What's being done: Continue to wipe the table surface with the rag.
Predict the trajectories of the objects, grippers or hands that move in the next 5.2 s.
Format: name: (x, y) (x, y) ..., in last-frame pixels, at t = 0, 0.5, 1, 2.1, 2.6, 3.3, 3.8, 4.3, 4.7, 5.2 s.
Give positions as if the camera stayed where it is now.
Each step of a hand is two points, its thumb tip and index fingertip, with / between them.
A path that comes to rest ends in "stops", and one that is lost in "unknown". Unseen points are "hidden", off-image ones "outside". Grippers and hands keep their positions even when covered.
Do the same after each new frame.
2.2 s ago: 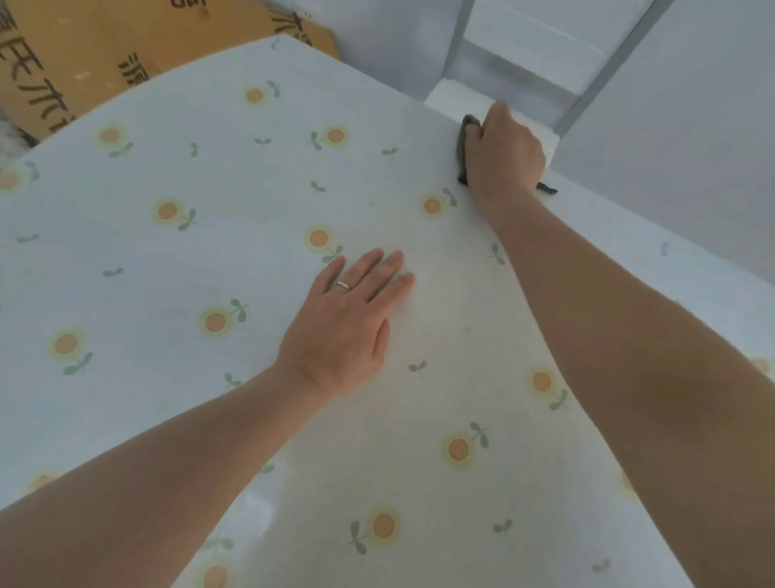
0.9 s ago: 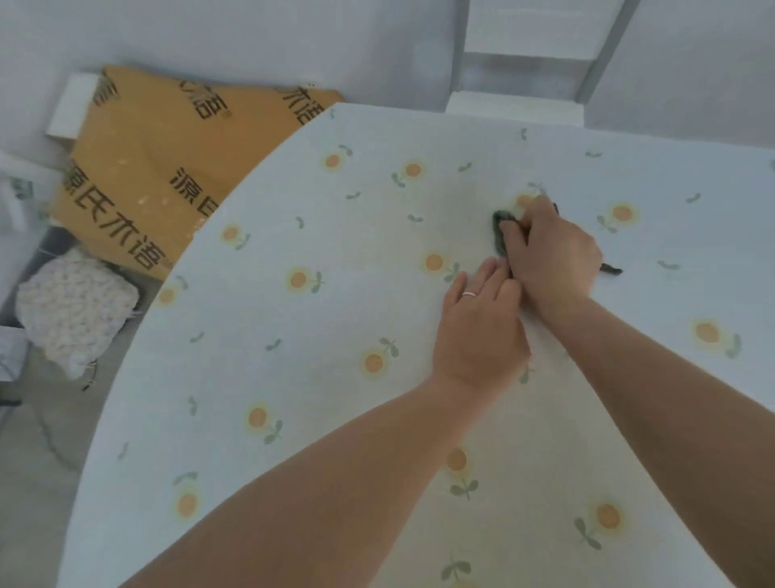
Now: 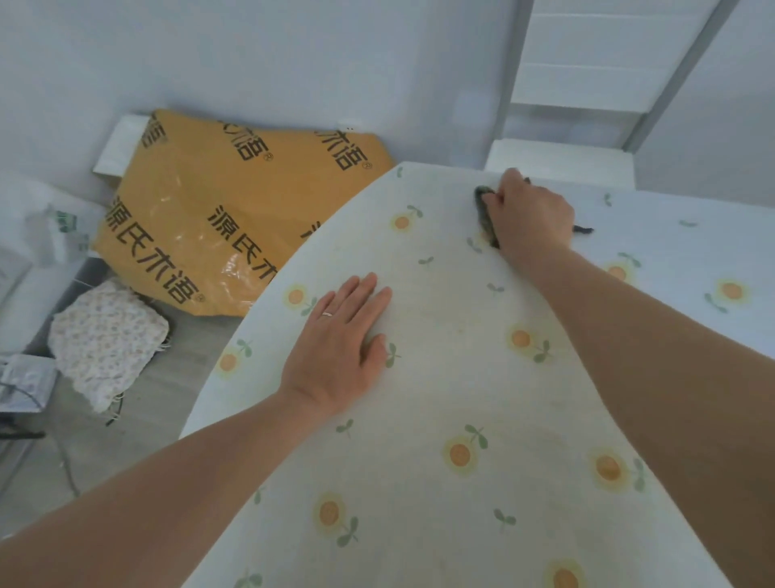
dark green rag: (486, 212) (420, 209) (508, 187) (411, 176) (386, 200) (308, 275) (341, 233) (643, 226) (464, 267) (405, 292)
right hand: (496, 190)/(514, 200) (431, 201)/(440, 205) (528, 174)/(543, 181) (415, 161)/(433, 168) (388, 177)/(407, 181) (301, 268)/(325, 260) (336, 233)/(359, 229) (633, 232)/(670, 239) (465, 275)/(476, 263) (413, 299)/(425, 296)

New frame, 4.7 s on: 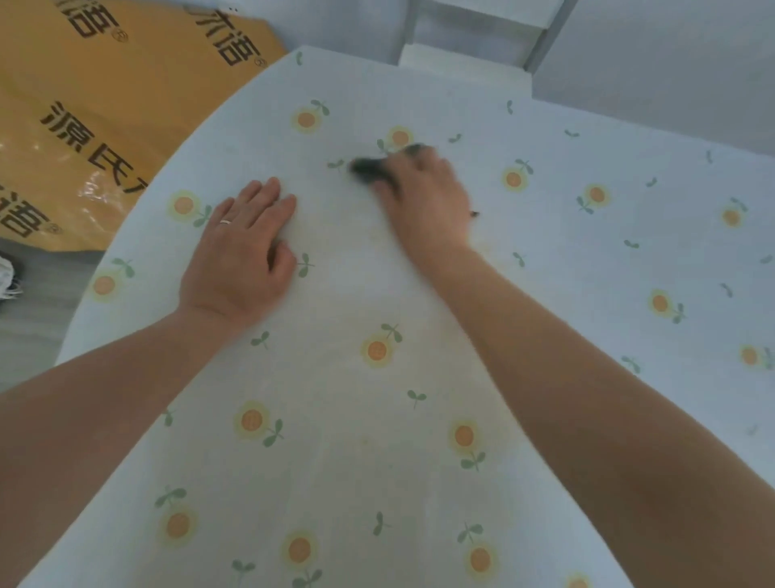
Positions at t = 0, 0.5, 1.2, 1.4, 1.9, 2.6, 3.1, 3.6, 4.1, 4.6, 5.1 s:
dark green rag: (375, 171) (314, 197) (363, 98) (307, 127) (305, 117) (164, 140) (193, 114) (216, 133) (214, 227) (572, 259) (495, 303)
left hand: (279, 240)/(285, 194) (281, 242)/(286, 194) (276, 240)/(285, 199) (274, 250)/(281, 214) (190, 430)/(197, 367) (182, 429)/(191, 367) (182, 429)/(192, 367) (182, 432)/(191, 370) (180, 431)/(189, 368) (198, 433)/(205, 372) (381, 467)/(389, 398)
right hand: (377, 179)/(387, 167) (323, 204)/(337, 202) (367, 106)/(381, 107) (312, 136)/(329, 137) (314, 127)/(330, 127) (168, 146)/(188, 143) (204, 122)/(220, 122) (223, 138)/(242, 138) (233, 232)/(245, 228) (580, 269)/(583, 273) (509, 274)/(497, 280)

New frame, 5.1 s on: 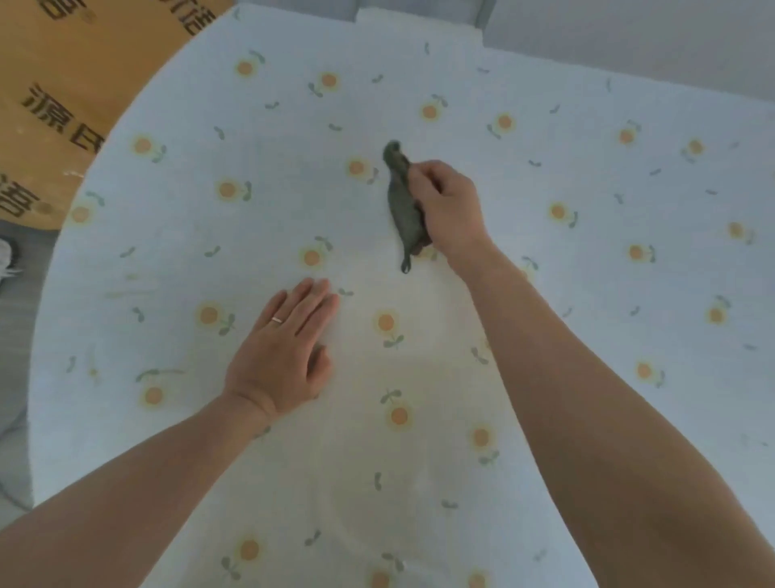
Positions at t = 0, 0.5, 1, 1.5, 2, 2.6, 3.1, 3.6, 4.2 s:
dark green rag: (406, 209) (509, 245) (570, 173) (595, 158) (451, 176) (433, 119) (415, 67) (414, 76) (500, 132)
right hand: (413, 181)/(406, 189) (503, 241)/(525, 235) (597, 158)/(601, 166) (596, 155)/(610, 168) (454, 181)/(458, 180) (431, 121)/(439, 122) (412, 64)/(426, 66) (411, 74)/(425, 80) (510, 136)/(520, 136)

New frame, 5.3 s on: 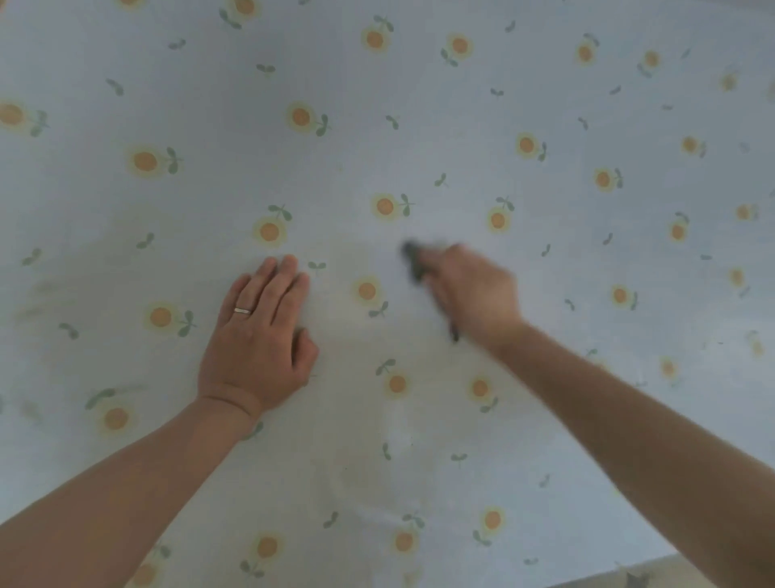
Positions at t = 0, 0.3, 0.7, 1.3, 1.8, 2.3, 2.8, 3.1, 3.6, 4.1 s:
dark green rag: (419, 264) (427, 193) (525, 249) (567, 334) (449, 410) (470, 478) (504, 455) (480, 533) (419, 580) (461, 467)
left hand: (297, 326)/(292, 272) (293, 328)/(289, 273) (293, 327)/(290, 274) (291, 327)/(288, 274) (292, 327)/(290, 272) (295, 325)/(294, 272) (306, 460)/(289, 394) (268, 546)/(261, 442) (261, 558)/(259, 450) (258, 546)/(260, 443)
right hand: (420, 273)/(408, 269) (432, 198)/(434, 190) (535, 254)/(534, 246) (572, 342)/(576, 333) (458, 421)/(455, 402) (482, 498)/(476, 478) (511, 471)/(517, 450) (490, 549)/(475, 528) outside/(420, 576) (466, 481)/(475, 461)

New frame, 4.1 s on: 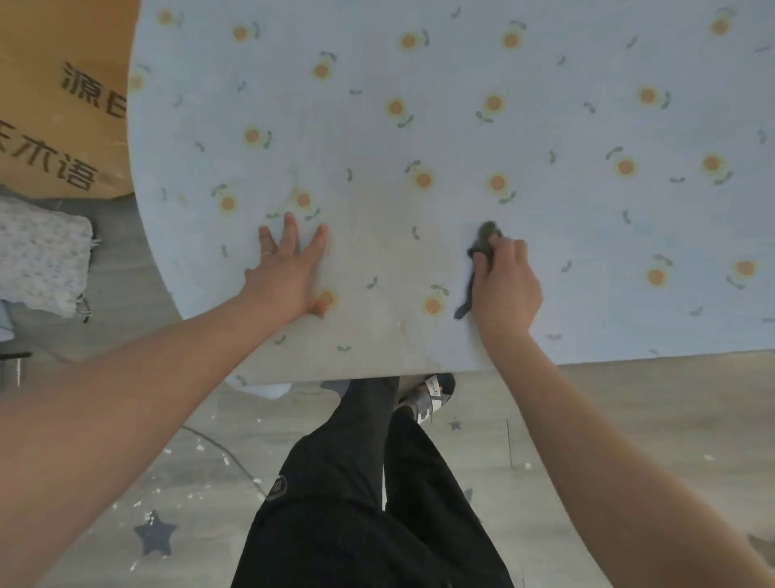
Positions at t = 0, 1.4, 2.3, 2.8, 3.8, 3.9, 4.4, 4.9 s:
dark green rag: (482, 247) (336, 345) (461, 276) (436, 239) (371, 249) (349, 272) (335, 166) (343, 73)
left hand: (322, 309)/(320, 227) (319, 304)/(320, 227) (321, 306)/(322, 225) (302, 295)/(294, 215) (250, 281)/(240, 186) (248, 281)/(239, 185) (253, 281)/(239, 187) (259, 281)/(230, 180)
right hand: (485, 253)/(496, 246) (336, 360)/(346, 353) (469, 278)/(481, 279) (441, 245)/(453, 240) (372, 259)/(380, 251) (345, 285)/(352, 274) (341, 173)/(351, 171) (345, 74)/(359, 77)

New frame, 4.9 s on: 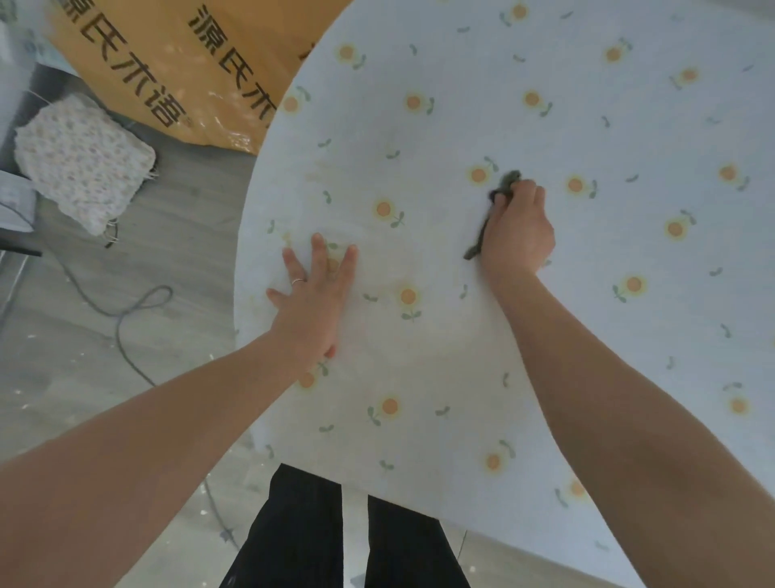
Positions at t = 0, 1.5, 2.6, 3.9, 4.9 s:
dark green rag: (503, 192) (362, 237) (374, 77) (266, 154) (559, 229)
left hand: (328, 351)/(345, 245) (329, 320)/(329, 251) (308, 295)/(315, 250) (252, 336)/(235, 321) (245, 338)/(240, 319)
right hand: (506, 196)/(515, 200) (365, 245)/(371, 236) (377, 74)/(391, 79) (267, 154)/(282, 150) (562, 230)/(578, 228)

